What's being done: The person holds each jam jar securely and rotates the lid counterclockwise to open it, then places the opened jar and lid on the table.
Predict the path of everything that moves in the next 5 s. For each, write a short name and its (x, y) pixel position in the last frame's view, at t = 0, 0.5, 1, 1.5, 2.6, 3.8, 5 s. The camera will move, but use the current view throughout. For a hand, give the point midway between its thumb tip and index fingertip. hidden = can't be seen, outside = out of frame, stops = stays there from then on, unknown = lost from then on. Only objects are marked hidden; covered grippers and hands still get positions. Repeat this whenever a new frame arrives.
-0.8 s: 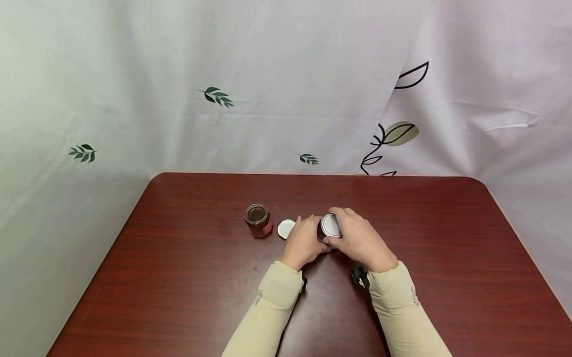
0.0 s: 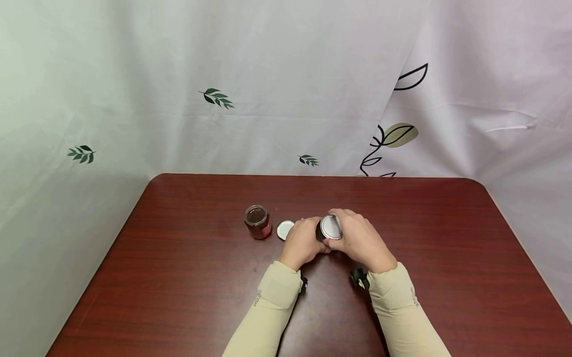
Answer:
glass jar of dark jam: (324, 235) (323, 232) (322, 231) (321, 230) (318, 226) stops
left hand: (325, 238) (324, 234) (323, 232) (321, 228) (321, 223) stops
right hand: (325, 229) (325, 225) (324, 225) (322, 222) (320, 216) (316, 210) (315, 212)

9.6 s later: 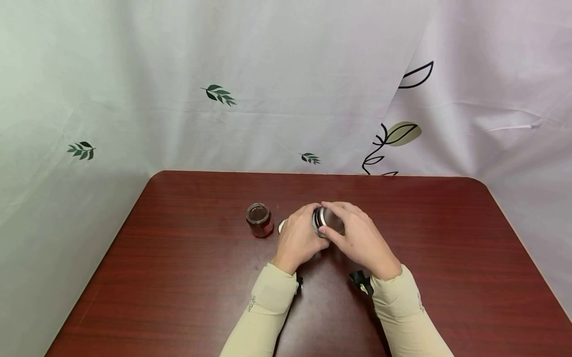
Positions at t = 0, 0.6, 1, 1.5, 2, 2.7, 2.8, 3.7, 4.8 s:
right hand: (318, 217) (319, 219) (319, 220) (320, 222) (320, 222) (322, 225) (322, 225) (325, 226) (329, 227)

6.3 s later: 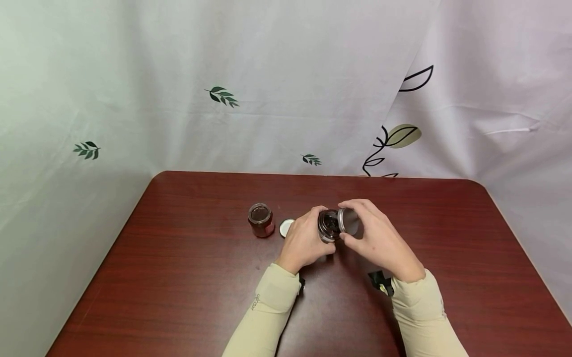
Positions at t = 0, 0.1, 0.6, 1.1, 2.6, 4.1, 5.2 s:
silver metal jar lid: (349, 223) (350, 223) (354, 220) (358, 220) (363, 225) (359, 231) (360, 235)
right hand: (339, 222) (340, 221) (347, 220) (351, 219) (357, 224) (355, 230) (359, 234)

